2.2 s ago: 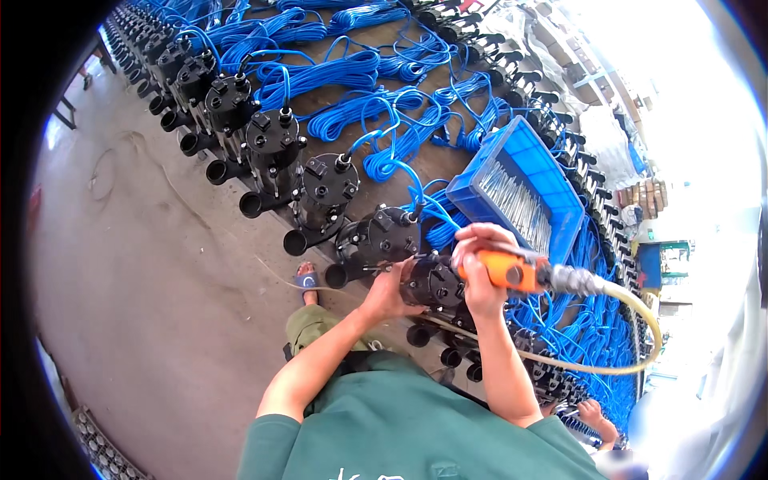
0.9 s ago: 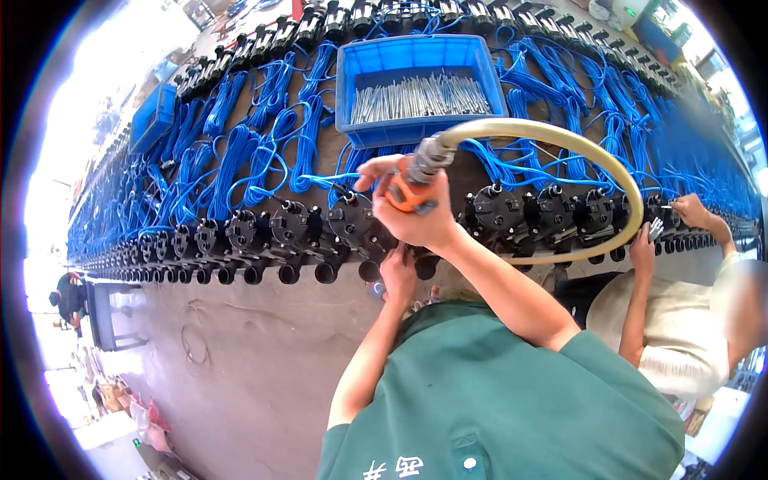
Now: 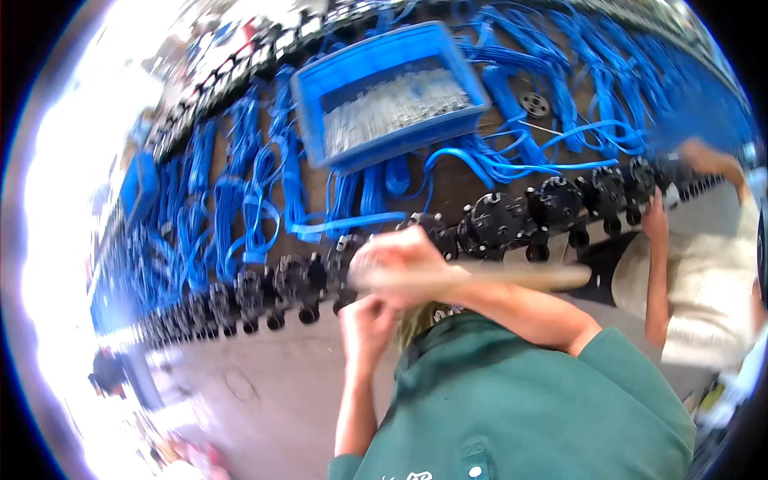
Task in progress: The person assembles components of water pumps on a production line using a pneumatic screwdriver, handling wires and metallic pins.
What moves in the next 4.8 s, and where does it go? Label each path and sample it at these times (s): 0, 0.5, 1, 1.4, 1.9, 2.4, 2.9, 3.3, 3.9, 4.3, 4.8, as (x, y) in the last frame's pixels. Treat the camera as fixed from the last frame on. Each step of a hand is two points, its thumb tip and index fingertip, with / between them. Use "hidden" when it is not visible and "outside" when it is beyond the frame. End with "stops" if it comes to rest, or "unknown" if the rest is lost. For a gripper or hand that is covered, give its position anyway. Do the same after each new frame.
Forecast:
orange pneumatic screwdriver with air hose: (382, 266) (507, 288) (504, 227) (471, 213) (465, 205) (395, 228) (404, 220) (591, 223) (543, 238) (531, 220) (496, 227)
left hand: (385, 279)/(385, 276) (426, 228)/(438, 231) (434, 233)/(439, 236) (438, 239)/(442, 241) (410, 248)/(418, 245) (413, 248)/(421, 246) (402, 220)/(400, 220) (400, 259)/(397, 259) (454, 258)/(466, 251) stops
right hand: (373, 284)/(357, 260) (469, 276)/(473, 245) (469, 228)/(488, 194) (442, 203)/(448, 184) (445, 205)/(456, 172) (385, 220)/(379, 194) (378, 218)/(367, 203) (553, 231)/(537, 148) (519, 242)/(493, 198) (492, 236)/(477, 200) (462, 244)/(451, 221)

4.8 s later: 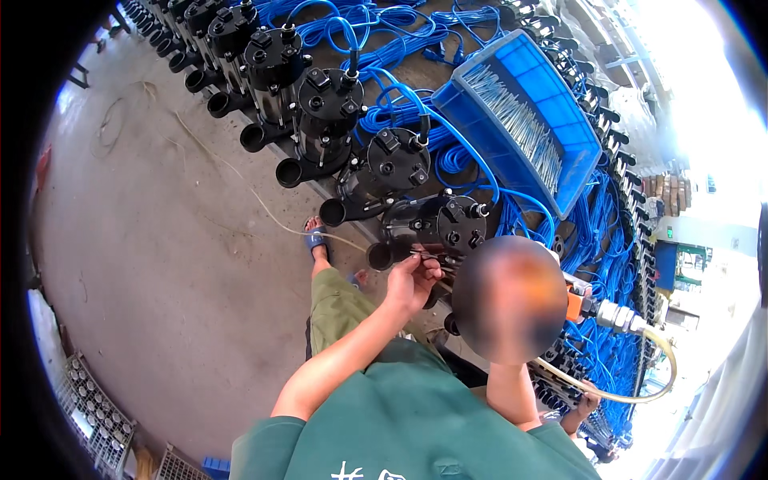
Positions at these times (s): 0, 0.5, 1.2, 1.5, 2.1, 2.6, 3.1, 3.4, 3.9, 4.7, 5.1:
orange pneumatic screwdriver with air hose: (546, 294) (532, 270) (520, 222) (533, 177) (602, 256) (533, 219) (556, 248) (543, 291) (537, 305) (599, 366) (583, 313)
left hand: (414, 253)/(424, 256) (426, 259)/(394, 212) (428, 264)/(410, 201) (423, 266)/(422, 202) (416, 257)/(396, 219) (410, 268)/(407, 261) (423, 267)/(423, 258) (422, 269)/(423, 264) (420, 271)/(421, 267) (460, 259)/(464, 270) (456, 263)/(456, 266)
right hand: (504, 272)/(521, 250) (492, 261)/(503, 233) (479, 203)/(490, 159) (499, 161)/(509, 136) (575, 217)/(595, 194) (512, 213)/(524, 201) (528, 234)/(546, 213) (514, 278)/(531, 253) (519, 292)/(532, 273) (581, 342)/(592, 342) (568, 290)/(580, 286)

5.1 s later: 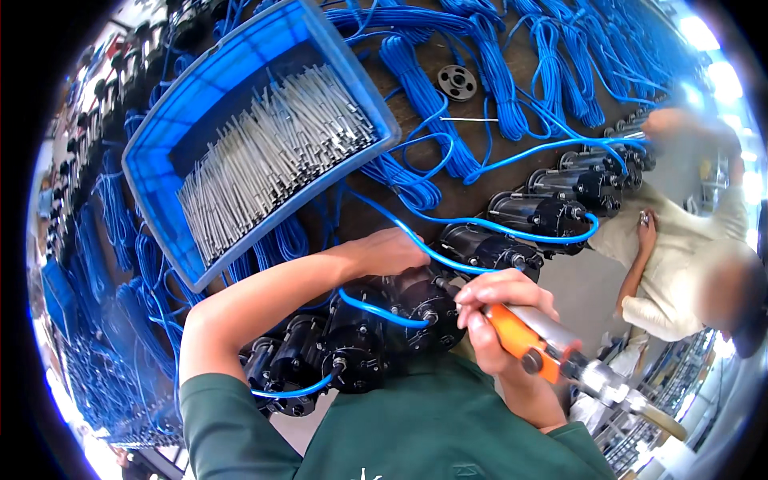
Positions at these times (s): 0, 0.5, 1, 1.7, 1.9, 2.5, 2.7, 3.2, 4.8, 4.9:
orange pneumatic screwdriver with air hose: (522, 338) (519, 321) (484, 419) (440, 353) (436, 327) (616, 442) (623, 419) (578, 340) (528, 335) (528, 347)
left hand: (410, 264)/(415, 262) (385, 277)/(388, 271) (392, 282)/(389, 274) (369, 253)/(365, 247) (313, 253)/(304, 250) (449, 311)/(447, 311) (462, 301)/(470, 301) (441, 268)/(445, 266) (435, 270)/(439, 264) (436, 268)/(438, 263)
right hand: (480, 316)/(491, 296) (468, 303)/(474, 272) (439, 390)/(434, 379) (396, 343)/(377, 334) (386, 333)/(371, 326) (585, 437)/(591, 458) (611, 418)/(628, 426) (540, 338)/(535, 313) (488, 337)/(478, 331) (491, 345)/(484, 340)

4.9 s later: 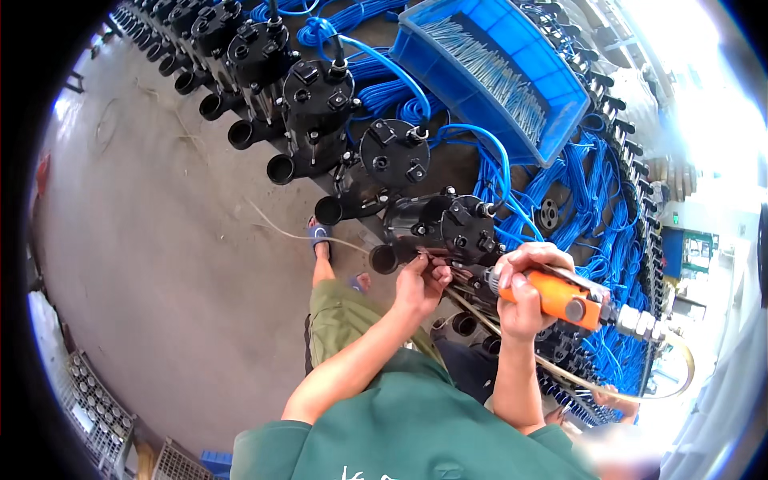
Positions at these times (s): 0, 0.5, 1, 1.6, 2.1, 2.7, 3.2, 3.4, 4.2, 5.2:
orange pneumatic screwdriver with air hose: (552, 295) (554, 287) (563, 288) (542, 177) (508, 237) (506, 228) (548, 201) (548, 199) (597, 305) (593, 320)
left hand: (423, 254)/(432, 252) (419, 255)/(430, 257) (425, 282)/(402, 250) (438, 262)/(426, 193) (438, 256)/(426, 198) (416, 242)/(406, 215) (433, 251)/(409, 201) (432, 252)/(411, 184) (426, 248)/(404, 189) (435, 261)/(436, 183)
right hand: (517, 275)/(539, 253) (513, 270)/(531, 247) (524, 267)/(542, 232) (503, 159)/(515, 135) (457, 220)/(466, 197) (490, 229)/(508, 214) (530, 191)/(545, 179) (529, 195)/(546, 180) (556, 278)/(587, 245) (573, 302)/(586, 279)

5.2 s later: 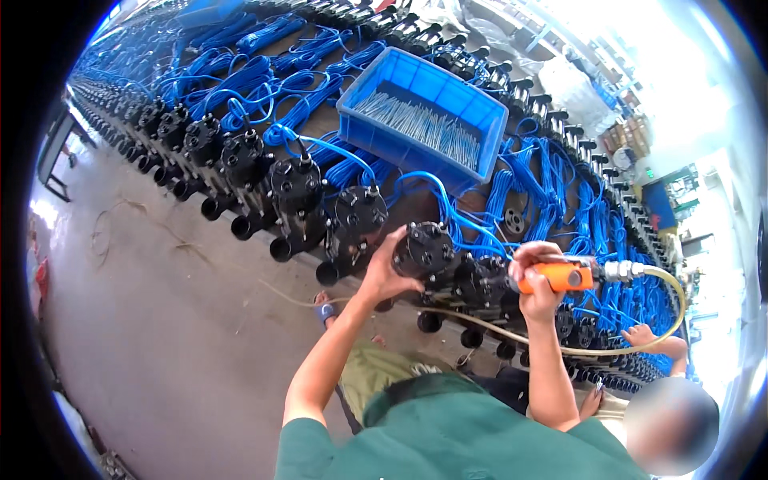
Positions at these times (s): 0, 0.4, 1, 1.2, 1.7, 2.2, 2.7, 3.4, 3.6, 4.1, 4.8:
orange pneumatic screwdriver with air hose: (554, 277) (562, 280) (556, 293) (549, 299) (511, 283) (506, 284) (596, 320) (560, 277) (557, 287) (597, 274) (520, 252)
left hand: (424, 289)/(405, 229) (423, 293)/(412, 241) (428, 301)/(424, 290) (425, 296)/(424, 289) (422, 301)/(425, 294) (491, 187)/(491, 186) (455, 284)/(460, 292) (457, 282)/(459, 283) (462, 233)/(458, 224) (426, 284)/(433, 284) (430, 242)/(421, 237)
right hand: (531, 271)/(534, 250) (541, 278)/(543, 255) (528, 280)/(535, 259) (523, 287)/(531, 269) (477, 279)/(484, 264) (491, 284)/(504, 256) (569, 308)/(580, 299) (538, 262)/(545, 251) (533, 270)/(541, 260) (563, 265)/(576, 249) (493, 238)/(493, 224)

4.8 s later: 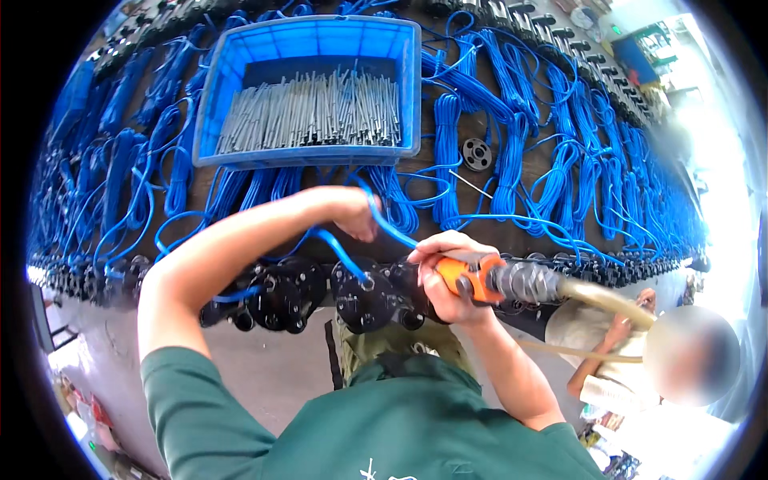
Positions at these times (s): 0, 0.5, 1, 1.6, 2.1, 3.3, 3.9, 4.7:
orange pneumatic screwdriver with air hose: (466, 278) (597, 391) (597, 375) (547, 332) (511, 314) (462, 261) (496, 314) (501, 259)
left hand: (369, 242)/(359, 237) (411, 355)/(414, 352) (432, 285)/(445, 283) (430, 283)/(438, 285) (433, 302)/(399, 299) (440, 291)/(396, 267) (430, 286)/(388, 267) (424, 284)/(389, 276)
right hand: (424, 269)/(419, 249) (556, 386)/(583, 355) (585, 368)/(600, 343) (517, 325)/(522, 298) (473, 318)/(469, 301) (427, 265)/(416, 238) (459, 327)/(453, 306) (477, 275)/(482, 252)

